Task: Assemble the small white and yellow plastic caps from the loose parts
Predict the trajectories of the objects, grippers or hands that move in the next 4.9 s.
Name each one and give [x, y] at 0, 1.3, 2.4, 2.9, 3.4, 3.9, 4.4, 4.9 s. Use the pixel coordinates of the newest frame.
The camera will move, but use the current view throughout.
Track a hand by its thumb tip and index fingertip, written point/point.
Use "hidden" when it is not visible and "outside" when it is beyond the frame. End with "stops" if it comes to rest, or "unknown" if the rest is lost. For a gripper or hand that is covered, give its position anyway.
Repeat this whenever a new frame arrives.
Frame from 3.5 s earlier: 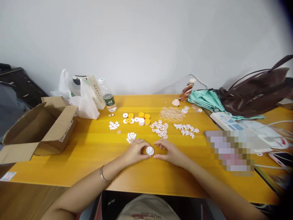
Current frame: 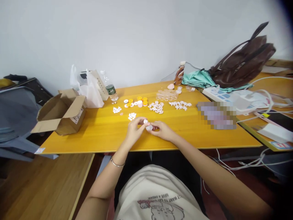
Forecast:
small white perforated disc: [146, 122] [147, 114] [148, 115] [149, 116] [150, 115] [150, 114] [151, 114] [161, 105]
left hand: [149, 123]/[147, 120] [146, 118]/[148, 112] [146, 114]/[147, 113] [148, 114]/[148, 115] [147, 114]/[149, 116] [148, 119]/[149, 113] [145, 115]/[146, 113] [144, 112]/[146, 112]
right hand: [148, 131]/[148, 130] [149, 114]/[147, 114] [148, 115]/[146, 113] [147, 115]/[147, 115] [148, 118]/[149, 115] [148, 117]/[148, 114] [149, 115]/[149, 113] [160, 104]/[161, 105]

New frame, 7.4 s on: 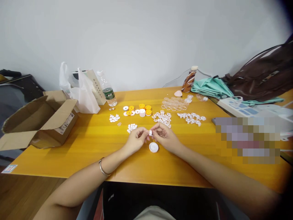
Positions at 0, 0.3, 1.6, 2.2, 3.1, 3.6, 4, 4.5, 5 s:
large white round cap: [154, 147] [154, 147] [154, 147] [154, 147] [154, 147] [153, 147] [153, 147] [152, 141] [123, 113]
small white round part: [151, 133] [156, 128] hidden hidden hidden hidden hidden hidden hidden
small white round part: [150, 133] [145, 128] [148, 128] [174, 109] [180, 115] hidden hidden hidden hidden
left hand: [150, 130]/[149, 136] [145, 126]/[145, 132] [148, 127]/[148, 134] [151, 129]/[151, 136] [152, 133]/[152, 137] [155, 156]/[155, 145] [156, 156]/[152, 146] [153, 145]/[151, 139] [123, 114]/[121, 111]
right hand: [151, 132]/[152, 131] [155, 125]/[157, 125] [152, 127]/[148, 123] [173, 110]/[176, 110] [179, 116]/[183, 116] [154, 159]/[154, 144] [154, 156]/[155, 144] [156, 152]/[156, 144] [157, 152]/[156, 143]

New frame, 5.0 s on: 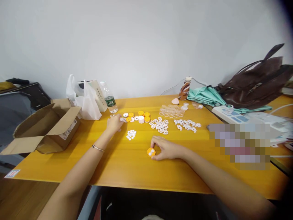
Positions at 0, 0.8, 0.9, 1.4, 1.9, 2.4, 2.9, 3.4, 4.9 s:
white disc with centre hole: [136, 118] [136, 118] [136, 118] [125, 114] stops
tiny white plastic piece: [150, 154] [150, 154] [150, 154] [150, 154] [150, 154] [149, 153] [150, 151] [150, 150] [130, 134]
left hand: [123, 121]/[121, 117] [132, 120]/[134, 118] [134, 120]/[136, 118] [129, 114]/[129, 115] [124, 117]/[125, 118] [150, 152]/[151, 149] [150, 153]/[151, 150] [152, 152]/[150, 151] [129, 133]/[129, 135]

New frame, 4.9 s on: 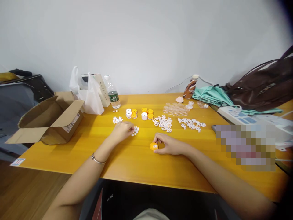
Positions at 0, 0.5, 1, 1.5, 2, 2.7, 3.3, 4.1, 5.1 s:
tiny white plastic piece: [156, 147] [156, 147] [156, 147] [154, 145] [154, 147] [153, 146] [152, 141] [132, 129] hidden
left hand: [132, 129]/[132, 131] [140, 135]/[138, 135] [153, 150]/[152, 144] [154, 150]/[153, 144] [153, 150]/[152, 145] [152, 149]/[152, 144] [153, 143]/[153, 141] [132, 130]/[132, 131] [152, 145]/[152, 145]
right hand: [155, 152]/[156, 145] [154, 152]/[154, 145] [154, 152]/[154, 144] [154, 149]/[155, 144] [154, 147]/[155, 147] [156, 146]/[156, 148] [153, 140]/[154, 139] [155, 150]/[152, 144] [151, 150]/[154, 143]

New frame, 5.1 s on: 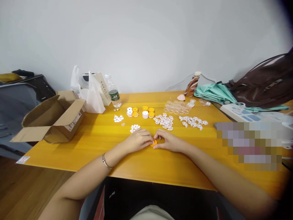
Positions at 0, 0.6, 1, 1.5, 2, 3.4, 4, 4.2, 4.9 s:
yellow round cap: [154, 143] [155, 144] [154, 144] [154, 144] [153, 145] [153, 146] [153, 144] [153, 144] [143, 127]
left hand: [153, 143]/[153, 143] [151, 143]/[152, 145] [151, 143]/[152, 143] [153, 144]/[153, 143] [153, 143]/[153, 143] [121, 125]/[120, 127] [152, 150]/[152, 141] [153, 150]/[152, 141] [142, 130]/[141, 126]

